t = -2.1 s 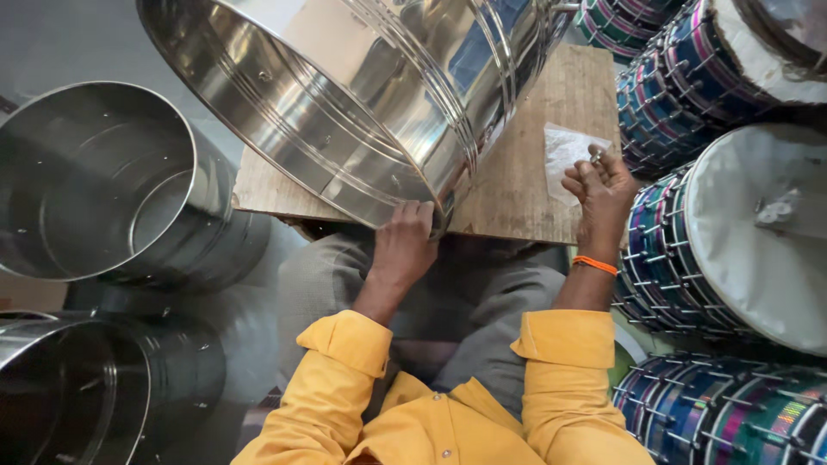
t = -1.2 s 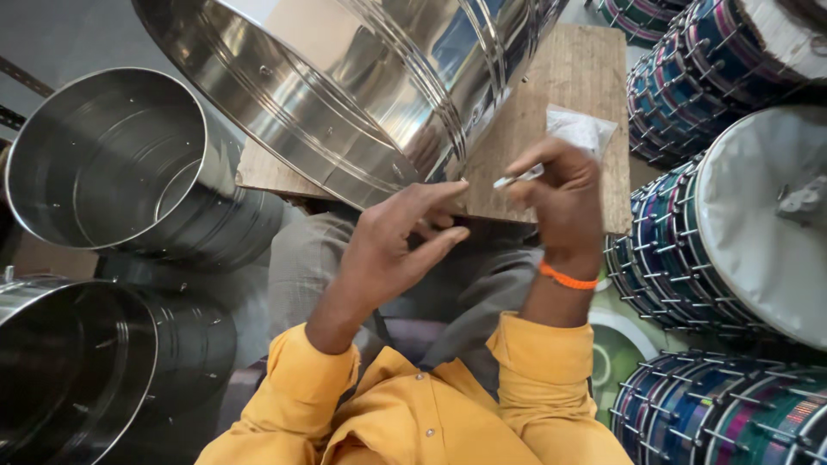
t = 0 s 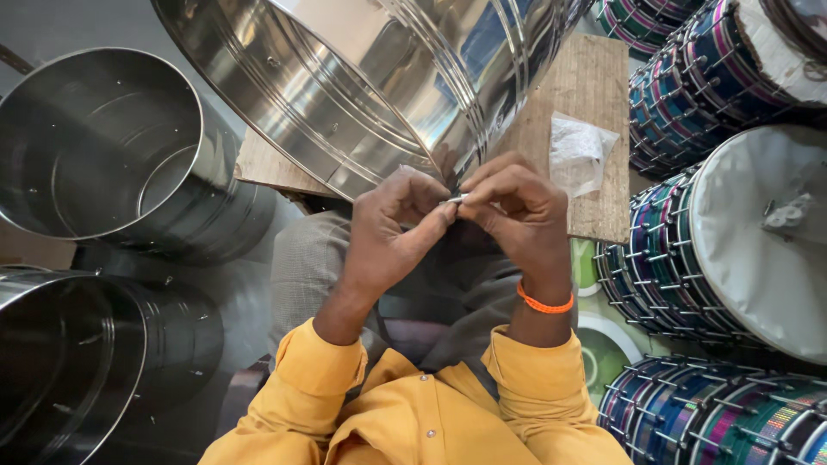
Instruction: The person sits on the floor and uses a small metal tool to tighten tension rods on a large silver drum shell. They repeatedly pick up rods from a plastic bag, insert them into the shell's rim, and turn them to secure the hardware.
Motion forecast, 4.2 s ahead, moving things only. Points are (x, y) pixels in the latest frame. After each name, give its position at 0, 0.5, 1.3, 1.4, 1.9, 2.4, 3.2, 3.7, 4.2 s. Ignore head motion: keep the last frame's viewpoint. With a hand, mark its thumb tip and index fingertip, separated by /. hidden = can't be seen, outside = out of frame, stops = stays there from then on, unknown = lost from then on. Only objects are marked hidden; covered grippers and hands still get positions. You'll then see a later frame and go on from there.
small chrome lug with threaded screw: (460, 199) (459, 198) (463, 203) (459, 202) (464, 206) (466, 207) (528, 157) (535, 154) (512, 146)
left hand: (449, 209)/(443, 200) (447, 210)/(448, 194) (449, 215)/(452, 193) (448, 213)/(450, 193) (450, 215)/(451, 196) (449, 215)/(448, 196) (399, 134)/(396, 142) (415, 144)/(415, 125) (423, 143)/(425, 127)
right hand: (465, 208)/(474, 199) (469, 202)/(478, 191) (472, 204)/(473, 191) (468, 208)/(472, 196) (468, 209)/(472, 195) (467, 210)/(470, 193) (537, 164)/(542, 153) (545, 155)/(552, 142) (517, 152)/(530, 140)

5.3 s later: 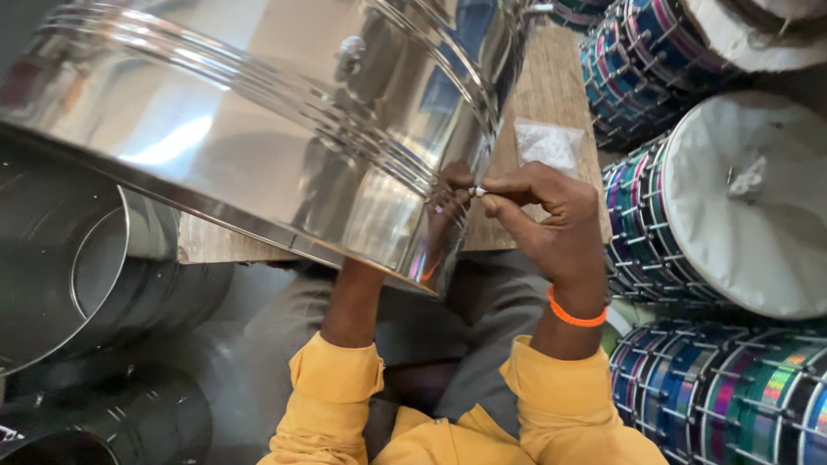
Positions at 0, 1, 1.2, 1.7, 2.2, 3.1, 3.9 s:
large shiny silver drum shell: (297, 110) (302, 126) (297, 128) (304, 129) (303, 127) (300, 131) (318, 125)
left hand: (436, 194)/(439, 180) (467, 200)/(466, 179) (461, 200)/(464, 176) (467, 201)/(469, 181) (427, 211)/(422, 195) (438, 206)/(438, 181) (456, 198)/(461, 175)

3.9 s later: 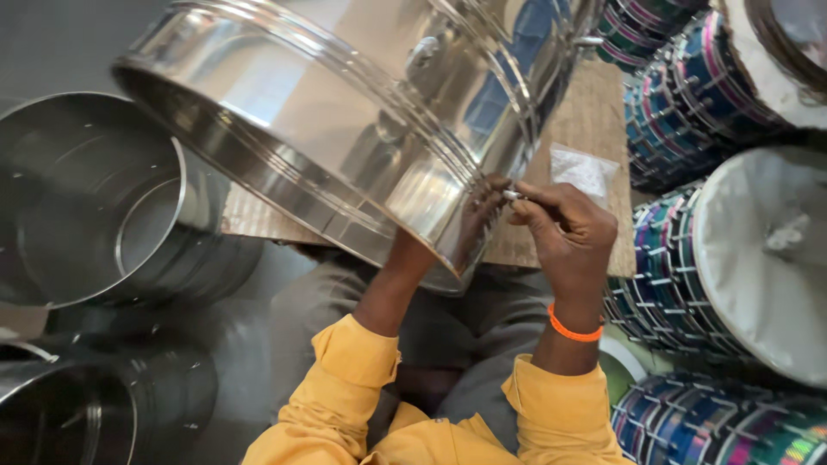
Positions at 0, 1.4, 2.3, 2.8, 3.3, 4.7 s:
large shiny silver drum shell: (375, 116) (398, 118) (390, 115) stops

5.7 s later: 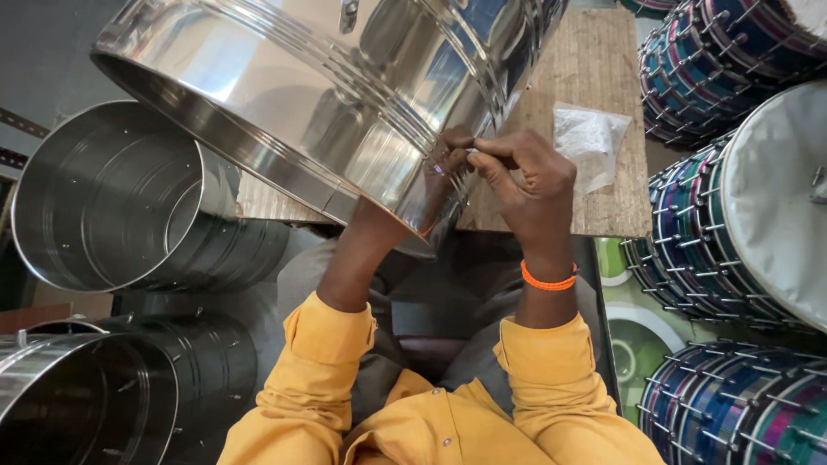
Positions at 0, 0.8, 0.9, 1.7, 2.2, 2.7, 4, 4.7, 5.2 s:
large shiny silver drum shell: (344, 84) (339, 88) (335, 85) (333, 86) (340, 90) (346, 83) (351, 99) (331, 128) (342, 119)
left hand: (448, 176)/(458, 150) (459, 160)/(466, 145) (455, 151)/(465, 138) (468, 157)/(470, 159) (460, 151)/(464, 155) (466, 152)/(477, 133) (457, 178)/(453, 175) (455, 191)/(450, 183) (374, 178)/(390, 160)
right hand: (473, 155)/(481, 144) (473, 157)/(478, 140) (477, 151)/(481, 134) (468, 159)/(476, 142) (459, 156)/(470, 154) (468, 152)/(483, 156) (485, 209)/(488, 187) (485, 207)/(480, 212) (473, 200)/(470, 202)

